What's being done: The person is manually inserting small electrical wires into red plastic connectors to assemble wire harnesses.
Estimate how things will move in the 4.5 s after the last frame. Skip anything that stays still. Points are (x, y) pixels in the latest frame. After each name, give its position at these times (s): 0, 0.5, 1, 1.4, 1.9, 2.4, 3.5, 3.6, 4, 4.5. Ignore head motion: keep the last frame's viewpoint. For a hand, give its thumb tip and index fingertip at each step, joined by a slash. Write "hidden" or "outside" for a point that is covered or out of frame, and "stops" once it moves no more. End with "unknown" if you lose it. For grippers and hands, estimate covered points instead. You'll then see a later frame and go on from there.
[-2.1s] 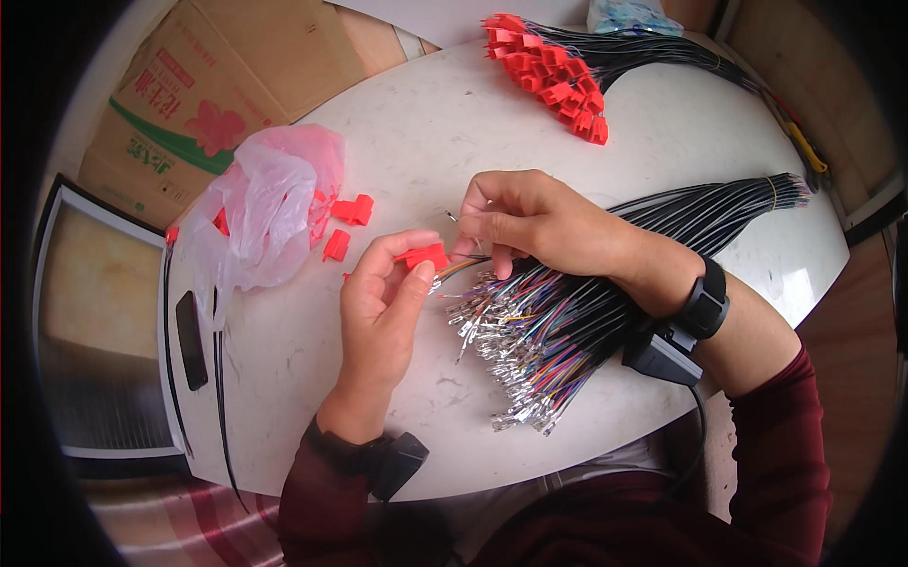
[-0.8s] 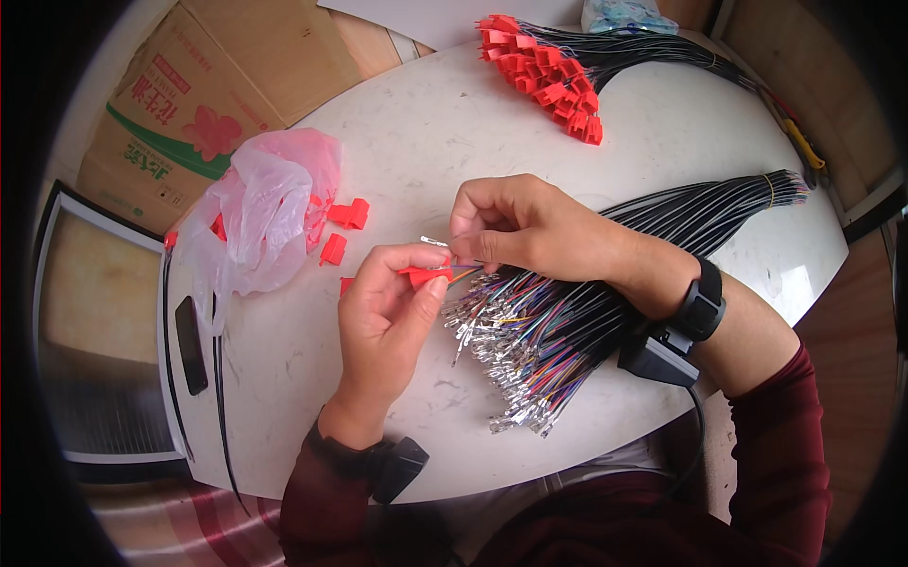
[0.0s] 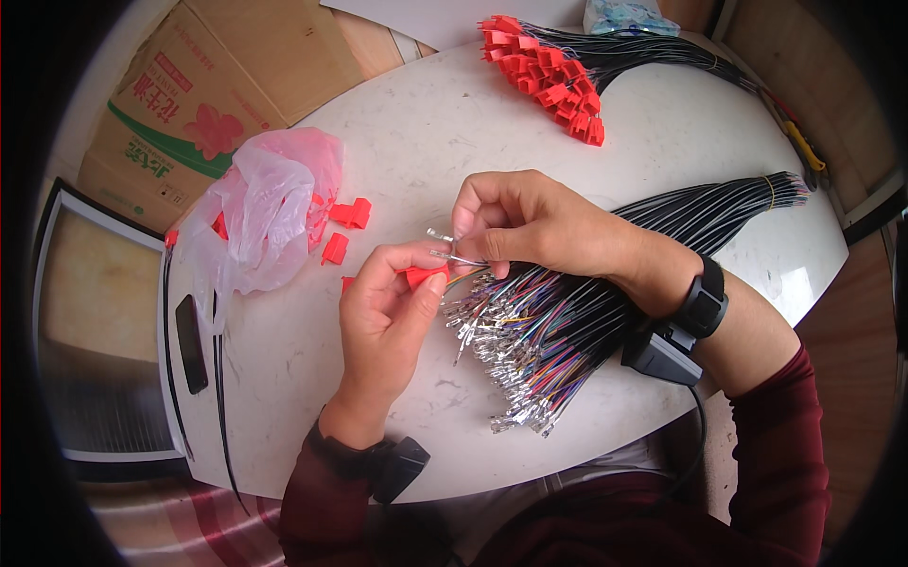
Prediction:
right hand: (462, 246)/(465, 242) (461, 255)/(460, 251) (460, 252)/(461, 240) (459, 271)/(461, 261) (463, 244)/(462, 245) (477, 257)/(483, 249) (479, 264)/(471, 252) (481, 265)/(473, 253) (484, 266)/(478, 258) (477, 267)/(471, 256)

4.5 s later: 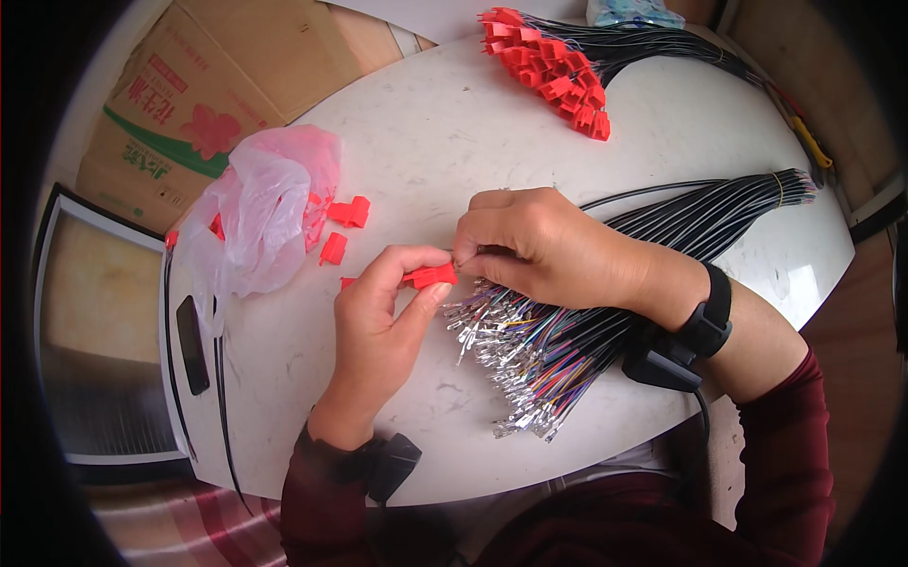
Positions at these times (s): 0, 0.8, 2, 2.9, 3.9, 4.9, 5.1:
black cable with colored wire ends: (461, 266) (460, 262) (470, 251) (482, 254) (483, 245) (474, 258) (479, 251)
left hand: (443, 283)/(442, 258) (438, 281)/(435, 253) (434, 276)/(428, 247) (442, 280)/(437, 247) (433, 291)/(434, 261) (438, 283)/(433, 250) (432, 277)/(428, 246)
right hand: (478, 267)/(471, 256) (476, 262)/(467, 247) (468, 218)/(467, 230) (476, 213)/(477, 227) (472, 210)/(470, 219) (472, 244)/(469, 241) (474, 199)/(471, 227)

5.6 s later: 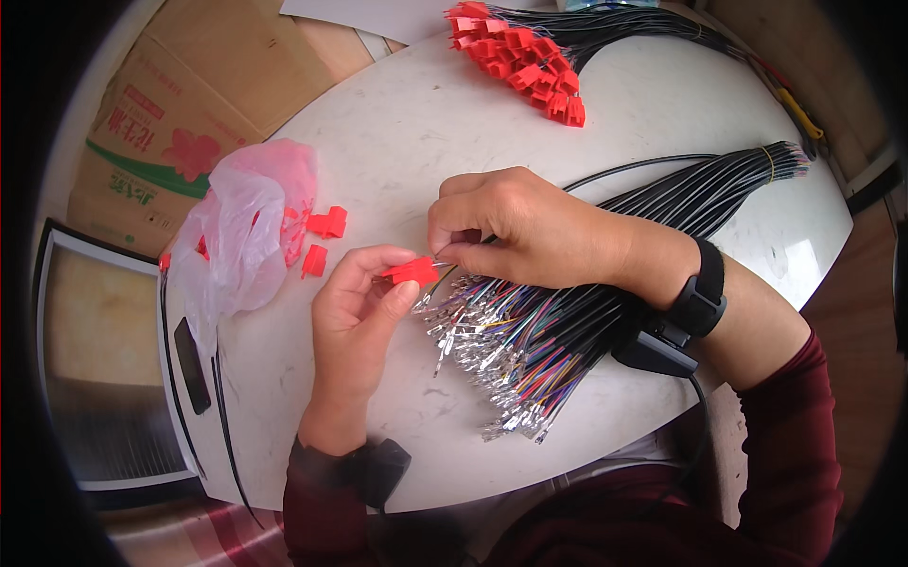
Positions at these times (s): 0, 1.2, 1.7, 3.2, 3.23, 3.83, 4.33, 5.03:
red plastic connector housing: (413, 272) (406, 265) (406, 265) (412, 235) (412, 236) (411, 227) (410, 233) (411, 257)
left hand: (412, 282)/(406, 251) (408, 275)/(398, 241) (410, 276)/(400, 244) (415, 279)/(412, 265) (414, 276)/(411, 263) (412, 285)/(409, 268) (416, 289)/(412, 271) (405, 270)/(411, 255)
right hand: (460, 258)/(453, 249) (454, 247)/(448, 233) (451, 254)/(448, 241) (444, 247)/(450, 245) (444, 249)/(449, 247) (442, 242)/(446, 244) (440, 247)/(447, 246) (446, 266)/(441, 260)

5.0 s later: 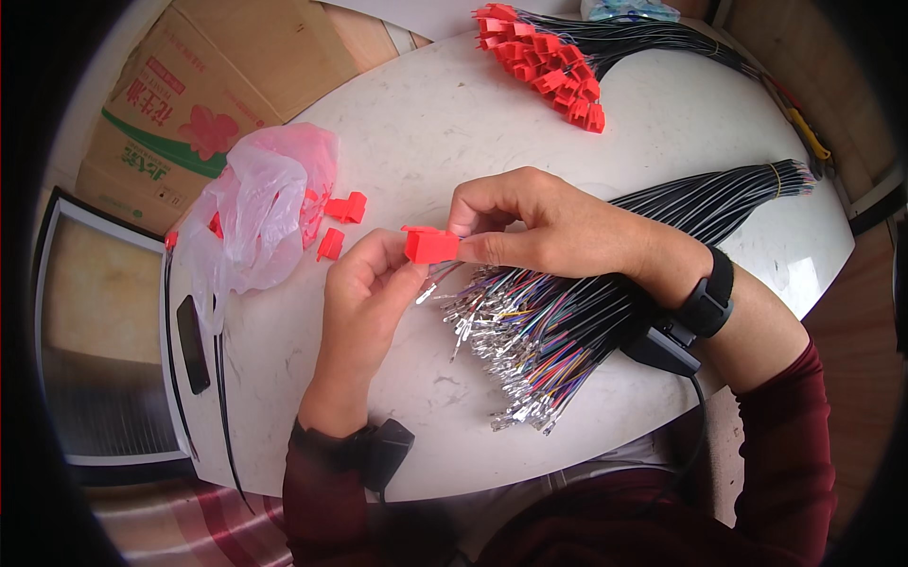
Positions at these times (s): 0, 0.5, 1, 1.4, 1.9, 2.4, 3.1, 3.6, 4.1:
red plastic connector housing: (431, 245) (433, 249) (433, 265) (435, 267) (427, 253) (416, 268) (419, 270) (418, 262) (413, 259)
black cable with colored wire ends: (454, 265) (461, 253) (472, 244) (466, 249) (464, 238) (464, 255) stops
left hand: (423, 258)/(429, 244) (430, 254)/(428, 241) (432, 252)/(426, 236) (432, 248)/(429, 226) (408, 245)/(408, 224) (432, 275)/(423, 244) (432, 280)/(422, 252) (426, 275)/(418, 243) (416, 271)/(417, 240)
right hand: (466, 256)/(460, 250) (467, 256)/(465, 249) (476, 262)/(462, 244) (477, 265)/(456, 252) (470, 250)/(451, 233) (459, 237)/(454, 230) (456, 242)/(447, 242) (474, 251)/(464, 244) (479, 250)/(473, 245)

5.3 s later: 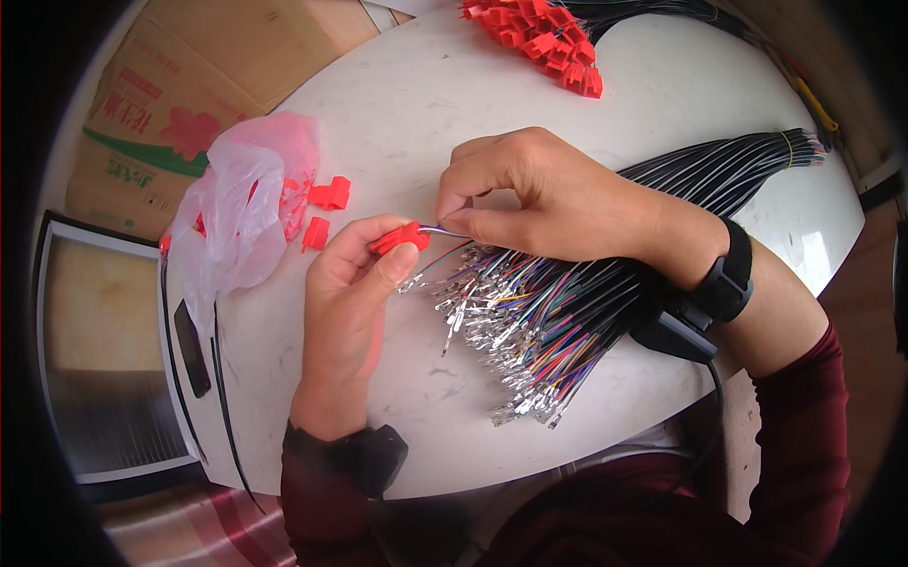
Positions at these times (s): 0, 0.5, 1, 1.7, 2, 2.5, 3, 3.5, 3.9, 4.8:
right hand: (471, 230)/(462, 223) (468, 223)/(461, 215) (469, 222)/(459, 214) (471, 227)/(461, 223) (469, 228)/(460, 226) (468, 237)/(452, 230) (469, 240)/(455, 236) (463, 234)/(463, 226) (458, 234)/(456, 225) (453, 218)/(440, 208)

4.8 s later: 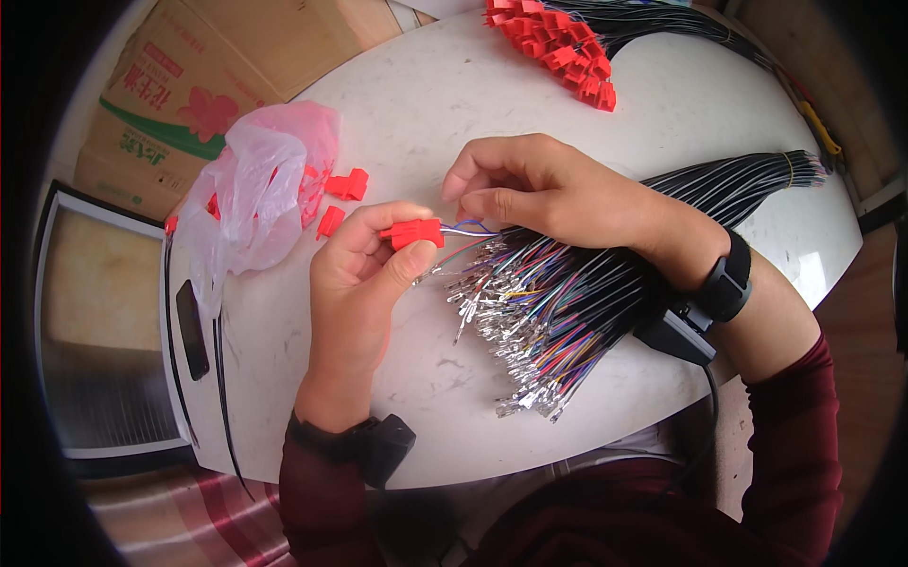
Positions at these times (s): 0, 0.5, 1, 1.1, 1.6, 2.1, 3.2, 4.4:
red plastic connector housing: (414, 232) (425, 245) (414, 238) (417, 237) (419, 236) (421, 233) (426, 241) (421, 191)
black cable with colored wire ends: (475, 231) (484, 219) (470, 222) (468, 226) (464, 232) (469, 231) (482, 241) (488, 211)
right hand: (468, 215)/(455, 205) (465, 191)/(455, 193) (472, 203)/(470, 200) (477, 211)/(477, 204) (477, 221)/(483, 211) (477, 219)/(474, 209) (472, 228)/(474, 222) (463, 184)/(471, 190)

